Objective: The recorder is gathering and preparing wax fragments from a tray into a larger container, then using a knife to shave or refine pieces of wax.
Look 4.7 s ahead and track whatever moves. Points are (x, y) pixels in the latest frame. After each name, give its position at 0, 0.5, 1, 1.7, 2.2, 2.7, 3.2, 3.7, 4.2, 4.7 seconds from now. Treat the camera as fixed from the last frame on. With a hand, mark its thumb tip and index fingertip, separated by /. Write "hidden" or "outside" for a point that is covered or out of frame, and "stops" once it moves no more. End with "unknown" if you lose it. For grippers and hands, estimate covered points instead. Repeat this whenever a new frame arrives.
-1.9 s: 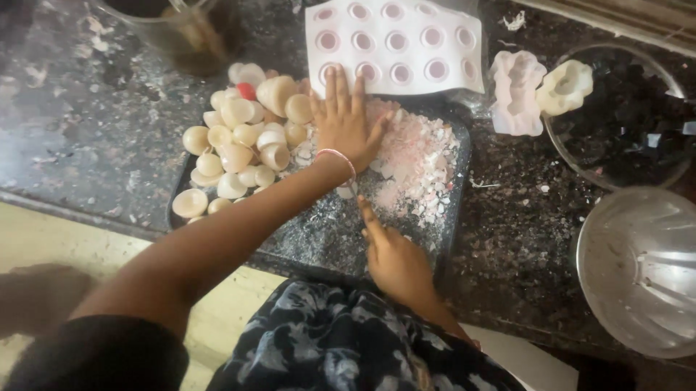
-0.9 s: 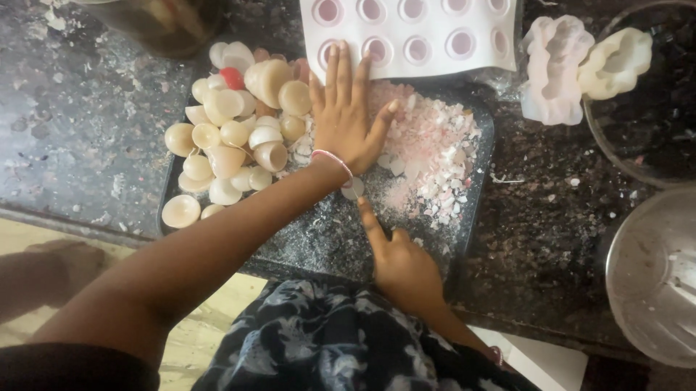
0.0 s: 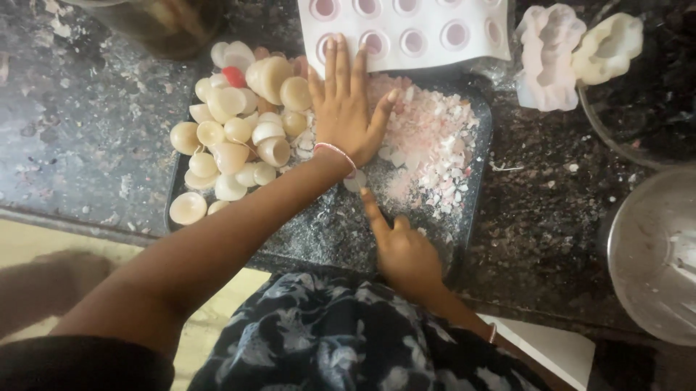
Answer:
knife with blue handle: (363, 191) (360, 187) (400, 196) (420, 193) (424, 195) (405, 186) (434, 193) (448, 176) (434, 189) (437, 192)
small translucent white wax piece: (356, 181) (356, 181) (377, 170) hidden hidden hidden (392, 175) (392, 157) (408, 180) (401, 187)
left hand: (393, 93)/(359, 44) (393, 98)/(359, 45) (393, 108)/(364, 67) (434, 175)/(431, 157) (442, 185)/(407, 191) (426, 186)/(390, 196) (419, 178)/(401, 182) (374, 134)/(408, 162) (419, 193)/(421, 174) (429, 213)/(410, 192)
right hand: (390, 240)/(367, 194) (381, 240)/(372, 204) (403, 223)/(405, 184) (417, 213)/(415, 208) (411, 217)/(426, 201) (391, 205)/(390, 211) (402, 204)/(418, 215) (446, 190)/(439, 204) (399, 201)/(429, 212) (398, 205)/(428, 211)

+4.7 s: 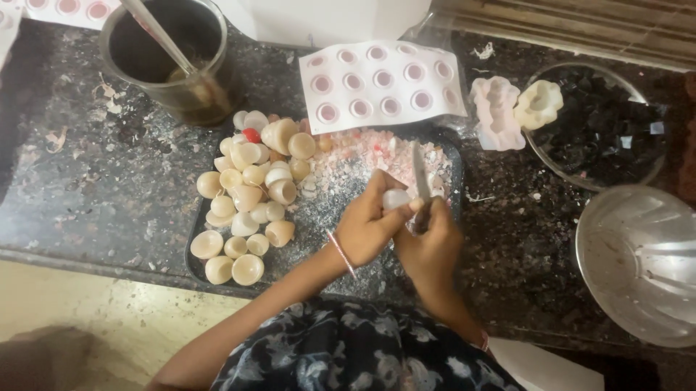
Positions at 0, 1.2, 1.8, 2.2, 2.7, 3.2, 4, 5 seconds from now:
knife with blue handle: (423, 199) (403, 190) (378, 186) (374, 181) (390, 192) (406, 203) (423, 202) (401, 209)
small translucent white wax piece: (396, 199) (407, 209) (389, 207) (385, 203) (389, 186) hidden hidden (362, 170)
left hand: (417, 209)/(402, 198) (423, 183)/(417, 180) (351, 132)/(378, 183) (344, 130)/(372, 178) (350, 120)/(377, 169) (361, 139)/(389, 163) (374, 182)/(366, 175) (359, 180)/(355, 162)
right hand: (395, 210)/(418, 214) (396, 217)/(401, 214) (380, 215)/(389, 183) (382, 207)/(387, 186) (393, 193)/(383, 218) (421, 180)/(406, 213) (414, 212)/(421, 189) (397, 225)/(406, 203)

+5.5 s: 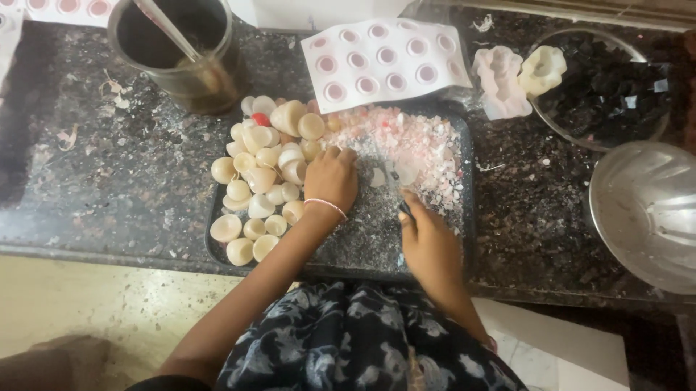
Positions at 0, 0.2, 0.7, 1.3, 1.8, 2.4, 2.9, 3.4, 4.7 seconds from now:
knife with blue handle: (399, 195) (402, 192) (401, 193) (400, 183) (393, 179) (389, 178) (389, 181) (386, 182) (427, 226)
small translucent white wax piece: (377, 178) (377, 177) (381, 171) (381, 171) (381, 171) (381, 171) (381, 171) (381, 171) (381, 208)
left hand: (355, 164)/(354, 163) (379, 177)/(369, 170) (363, 169)/(365, 166) (374, 155)/(377, 139) (405, 106)/(382, 76) (401, 101)/(378, 76) (403, 101)/(383, 75) (403, 111)/(389, 78) (383, 213)/(380, 203)
right hand: (402, 214)/(406, 189) (406, 214)/(409, 187) (403, 209)/(405, 181) (403, 208)/(401, 180) (404, 213)/(399, 175) (404, 218)/(395, 176) (405, 219)/(393, 177) (405, 216)/(392, 187) (428, 249)/(436, 232)

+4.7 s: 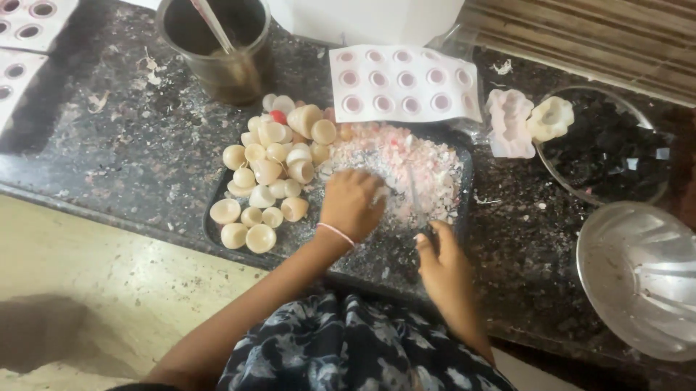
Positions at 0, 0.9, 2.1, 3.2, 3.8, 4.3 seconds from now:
knife with blue handle: (421, 217) (378, 211) (367, 202) (367, 197) (364, 198) (361, 199)
small translucent white wax piece: (381, 194) (364, 191) (356, 196) stops
left hand: (381, 197)/(380, 188) (362, 200)/(357, 198) (390, 128)/(358, 95) stops
right hand: (419, 237)/(429, 224) (385, 238)/(383, 202) (384, 244)/(374, 201) (389, 240)/(374, 197) (386, 239)/(371, 196) (376, 230)/(369, 195)

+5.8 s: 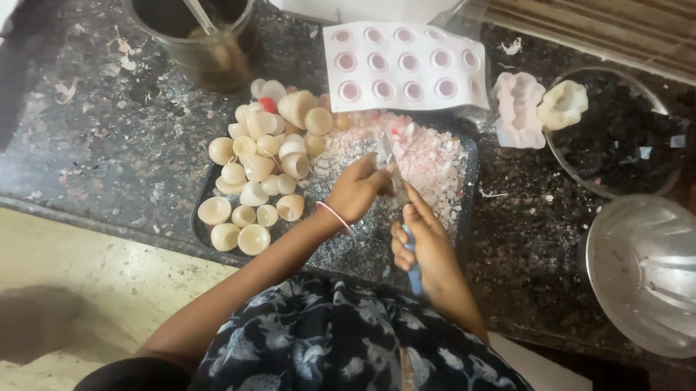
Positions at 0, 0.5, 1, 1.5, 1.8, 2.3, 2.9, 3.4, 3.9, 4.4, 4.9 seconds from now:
knife with blue handle: (400, 195) (427, 193) (421, 226) (398, 246) (405, 253) (390, 253) (398, 265) (387, 238) (365, 215) (388, 262) (377, 243)
left hand: (394, 169)/(386, 179) (375, 185)/(365, 133) (261, 206)/(252, 170) (207, 231)/(197, 205) (238, 255)/(233, 231) (240, 213)/(250, 199) (267, 156)/(273, 154) (252, 142)/(254, 144) (259, 136)/(257, 139) (253, 147)/(255, 128) (320, 230)/(323, 200)
right hand: (409, 208)/(405, 182) (419, 207)/(425, 180) (417, 240)/(420, 216) (397, 262)/(395, 235) (406, 260)/(413, 239) (377, 269)/(402, 247) (383, 281)/(403, 266) (376, 260)/(390, 246) (365, 235)/(377, 217) (395, 279)/(394, 259) (370, 255)/(376, 231)

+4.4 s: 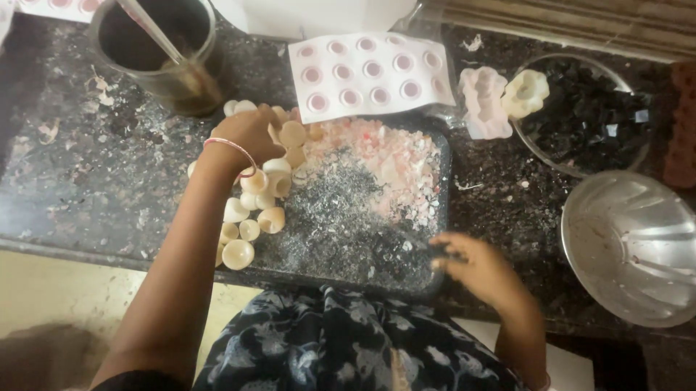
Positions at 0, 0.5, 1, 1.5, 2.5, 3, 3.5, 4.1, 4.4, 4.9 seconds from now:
knife with blue handle: (426, 248) (417, 229) (385, 219) (372, 215) (376, 219) (381, 232) (383, 230) (375, 233) stops
left hand: (280, 151)/(278, 132) (358, 224)/(357, 194) (368, 155)/(353, 123) (386, 147)/(359, 111) (383, 135)/(348, 117) (378, 139)/(343, 102) (376, 142)/(345, 104) (371, 139)/(342, 103) stops
right hand: (437, 263)/(431, 244) (412, 242)/(414, 218) (392, 240)/(392, 215) (391, 246)/(378, 212) (390, 249)/(379, 215) (386, 248)/(395, 236) (387, 248)/(401, 240) (379, 249)/(392, 240) stops

